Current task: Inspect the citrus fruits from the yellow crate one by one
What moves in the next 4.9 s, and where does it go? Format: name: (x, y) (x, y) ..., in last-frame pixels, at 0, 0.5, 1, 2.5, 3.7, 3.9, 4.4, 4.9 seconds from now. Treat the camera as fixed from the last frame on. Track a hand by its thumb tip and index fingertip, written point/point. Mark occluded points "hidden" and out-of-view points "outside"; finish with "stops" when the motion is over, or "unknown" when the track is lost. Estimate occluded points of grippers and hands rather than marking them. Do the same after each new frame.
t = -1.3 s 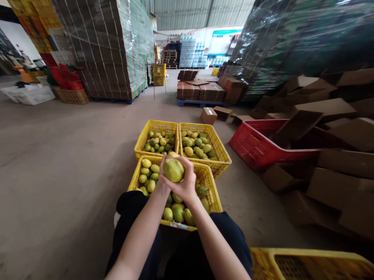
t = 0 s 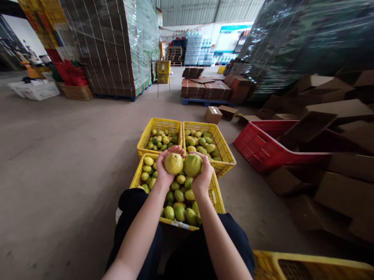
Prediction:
yellow citrus fruit: (174, 163) (176, 153) (176, 154) (171, 157) (169, 161) stops
left hand: (167, 150)/(174, 148) (166, 150)/(172, 148) (167, 150)/(172, 148) (163, 147)/(170, 145) (162, 151)/(166, 147) (165, 152)/(168, 150) (165, 152)/(167, 149) (165, 153)/(169, 146)
right hand: (205, 156)/(191, 154) (196, 154)/(193, 155) (195, 155)/(193, 155) (200, 152)/(195, 153) (200, 157)/(196, 150) stops

